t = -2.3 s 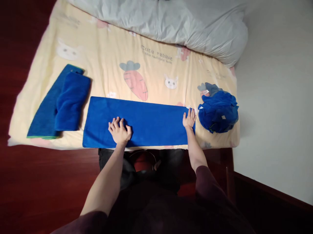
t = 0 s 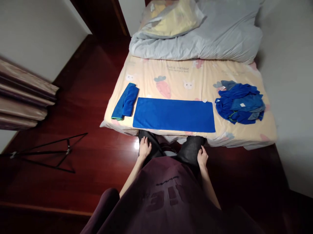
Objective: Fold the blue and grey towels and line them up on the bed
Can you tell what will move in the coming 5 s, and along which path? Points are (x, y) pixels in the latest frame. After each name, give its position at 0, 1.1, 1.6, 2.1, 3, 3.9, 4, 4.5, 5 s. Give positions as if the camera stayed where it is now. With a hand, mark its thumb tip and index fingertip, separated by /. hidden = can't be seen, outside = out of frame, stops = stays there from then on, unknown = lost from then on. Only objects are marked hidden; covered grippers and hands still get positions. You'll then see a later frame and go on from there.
blue towel: (174, 115) (173, 115) (173, 116) (174, 115) (164, 91) (176, 107) (179, 112) (178, 102) (173, 104)
left hand: (151, 142)/(149, 137) (174, 132)/(174, 131) (175, 130)/(175, 130) (174, 131)/(175, 131) (128, 79)/(131, 86) (134, 80)/(129, 75) (138, 88)/(134, 83) (156, 74)/(152, 73) (154, 113)/(153, 110)
right hand: (201, 150)/(201, 146) (180, 105)/(178, 103) (172, 101)/(175, 101) (174, 96)/(175, 96) (190, 68)/(194, 65) (220, 98)/(223, 91) (224, 105)/(226, 98) (207, 84)/(213, 82) (189, 118)/(193, 117)

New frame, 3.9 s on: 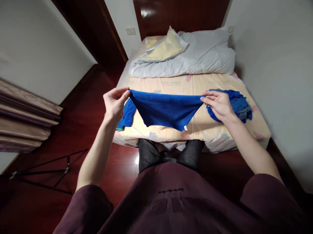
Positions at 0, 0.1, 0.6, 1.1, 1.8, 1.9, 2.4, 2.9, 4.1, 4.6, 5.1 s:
blue towel: (166, 110) (169, 115) (170, 109) (168, 112) (168, 118) (168, 119) (168, 120) (168, 122) (169, 124) (169, 124) (169, 119)
left hand: (132, 92)/(128, 89) (135, 97)/(132, 95) (150, 88)/(146, 87) (151, 121)/(150, 119) (152, 131)/(149, 130) (152, 132)/(150, 131) (154, 134)/(151, 132) (154, 138)/(152, 137) (154, 108)/(154, 109) (156, 108)/(157, 108) (165, 109)/(164, 105)
right hand: (198, 99)/(202, 94) (202, 104)/(205, 100) (191, 91)/(196, 90) (183, 123)/(186, 121) (184, 130)/(188, 130) (184, 132)/(188, 131) (184, 134)/(188, 132) (184, 138)/(189, 135) (180, 108)/(180, 109) (178, 108)/(180, 108) (171, 111)/(171, 106)

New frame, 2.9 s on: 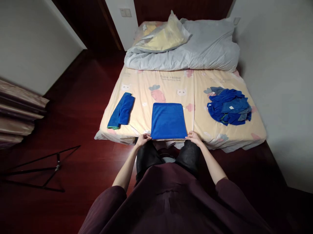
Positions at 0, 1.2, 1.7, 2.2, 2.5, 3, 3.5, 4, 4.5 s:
left hand: (153, 138)/(151, 135) (153, 105)/(153, 106) (155, 105)/(156, 104) (165, 106)/(164, 102) (164, 106)/(162, 102) (155, 130)/(153, 125) (155, 130)/(153, 133) (153, 130)/(151, 134) (153, 132)/(151, 129)
right hand: (184, 138)/(189, 135) (181, 106)/(180, 106) (179, 106)/(180, 106) (171, 109)/(171, 103) (174, 107)/(176, 101) (184, 126)/(185, 122) (184, 130)/(185, 132) (183, 131)/(185, 135) (183, 133)/(183, 131)

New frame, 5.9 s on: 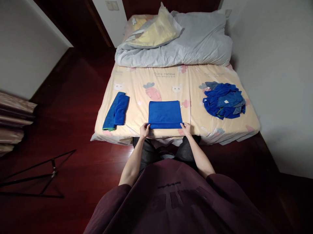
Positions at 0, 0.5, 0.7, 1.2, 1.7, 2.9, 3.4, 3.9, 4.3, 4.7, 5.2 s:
blue towel: (165, 115) (165, 117) (165, 116) (165, 116) (165, 116) (165, 120) stops
left hand: (150, 124)/(150, 125) (150, 126)/(150, 128) (149, 126)/(150, 128) (149, 126)/(149, 128) (149, 127)/(147, 125) (148, 134)/(153, 129) (150, 129)/(149, 127) stops
right hand: (180, 123)/(182, 126) (181, 124)/(181, 127) (181, 123)/(181, 127) (181, 123)/(181, 126) (181, 123)/(183, 120) (181, 132)/(176, 129) (181, 128)/(181, 127) stops

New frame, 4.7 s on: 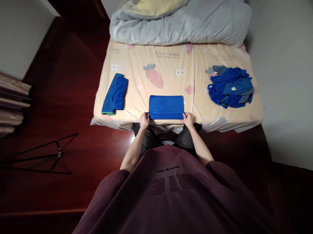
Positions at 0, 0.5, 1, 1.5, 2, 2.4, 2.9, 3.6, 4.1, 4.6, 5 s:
left hand: (149, 114)/(149, 114) (148, 114)/(149, 113) (154, 121)/(156, 113) (153, 116)/(157, 112) (152, 118)/(153, 114) (151, 114)/(150, 114) (149, 112)/(150, 114) (150, 114)/(148, 113) (152, 117)/(153, 113) (150, 117)/(151, 111) (151, 114)/(150, 111)
right hand: (183, 113)/(183, 115) (184, 114)/(183, 113) (179, 120)/(178, 114) (181, 116)/(178, 112) (180, 116)/(181, 113) (182, 113)/(184, 116) (183, 112)/(185, 117) (184, 114)/(185, 113) (182, 118)/(180, 113) (185, 118)/(181, 111) (184, 116)/(182, 111)

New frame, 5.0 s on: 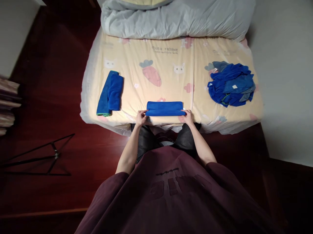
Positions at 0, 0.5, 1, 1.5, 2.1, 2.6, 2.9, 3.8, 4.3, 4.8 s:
blue towel: (165, 109) (165, 109) (164, 111) (165, 111) (164, 111) (165, 110) (161, 110) (161, 108) (135, 95) (114, 96)
left hand: (149, 114)/(148, 111) (147, 111)/(146, 113) (145, 111)/(146, 114) (146, 112)/(146, 115) (147, 113)/(146, 109) (155, 118)/(157, 109) (156, 121)/(156, 114) (152, 101)/(151, 102) (132, 88)/(132, 84) unknown
right hand: (183, 116)/(181, 111) (181, 110)/(185, 115) (181, 110)/(185, 116) (180, 110)/(185, 115) (181, 110)/(183, 108) (175, 112)/(173, 107) (177, 110)/(175, 107) (175, 111)/(170, 103) (143, 107)/(141, 100) (113, 104)/(116, 97)

